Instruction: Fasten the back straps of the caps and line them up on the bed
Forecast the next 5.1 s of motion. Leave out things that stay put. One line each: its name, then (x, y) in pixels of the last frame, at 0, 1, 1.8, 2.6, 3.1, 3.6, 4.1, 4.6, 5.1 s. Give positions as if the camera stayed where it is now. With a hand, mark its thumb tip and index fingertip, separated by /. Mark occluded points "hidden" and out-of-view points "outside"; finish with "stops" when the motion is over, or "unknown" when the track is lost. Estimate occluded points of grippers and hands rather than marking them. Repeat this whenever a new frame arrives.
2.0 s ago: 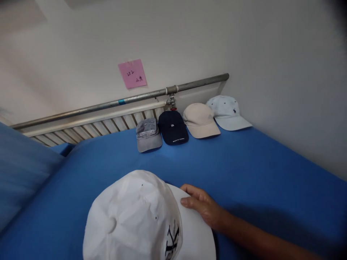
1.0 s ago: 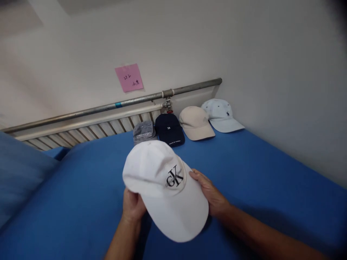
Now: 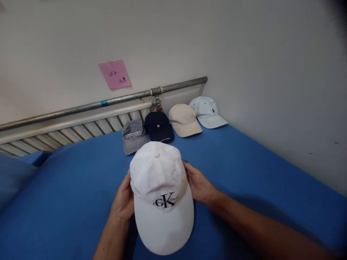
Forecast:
white CK logo cap: (161, 194) (168, 185) (176, 167) (91, 140) (101, 134) (106, 139) (105, 139) stops
left hand: (135, 172)/(140, 167) (138, 171)/(144, 169) (158, 193)/(159, 186) (90, 165)/(86, 157) (98, 154)/(96, 148) (99, 156)/(95, 153) (98, 156)/(93, 156) (110, 152)/(101, 154) (106, 164)/(100, 163)
right hand: (179, 160)/(175, 163) (186, 154)/(182, 154) (198, 148)/(198, 146) (176, 157)/(173, 162) (174, 158)/(172, 163) (170, 163)/(170, 167) (169, 165)/(169, 169) (168, 167)/(168, 171) (166, 170)/(167, 174)

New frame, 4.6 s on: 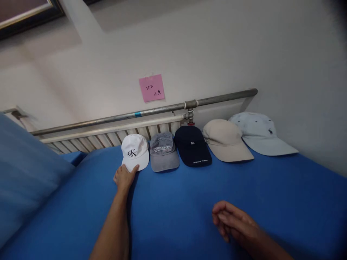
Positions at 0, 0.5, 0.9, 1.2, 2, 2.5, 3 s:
left hand: (137, 165)/(128, 165) (132, 179)/(126, 176) (183, 198)/(179, 185) (188, 193)/(189, 185) (187, 190)/(191, 192) (184, 202)/(182, 203) (168, 198)/(147, 174)
right hand: (216, 209)/(214, 213) (215, 215)/(214, 219) (214, 219)/(211, 219) (201, 195)/(199, 196) (199, 196)/(198, 201) (206, 206)/(202, 205) (239, 195)/(242, 161)

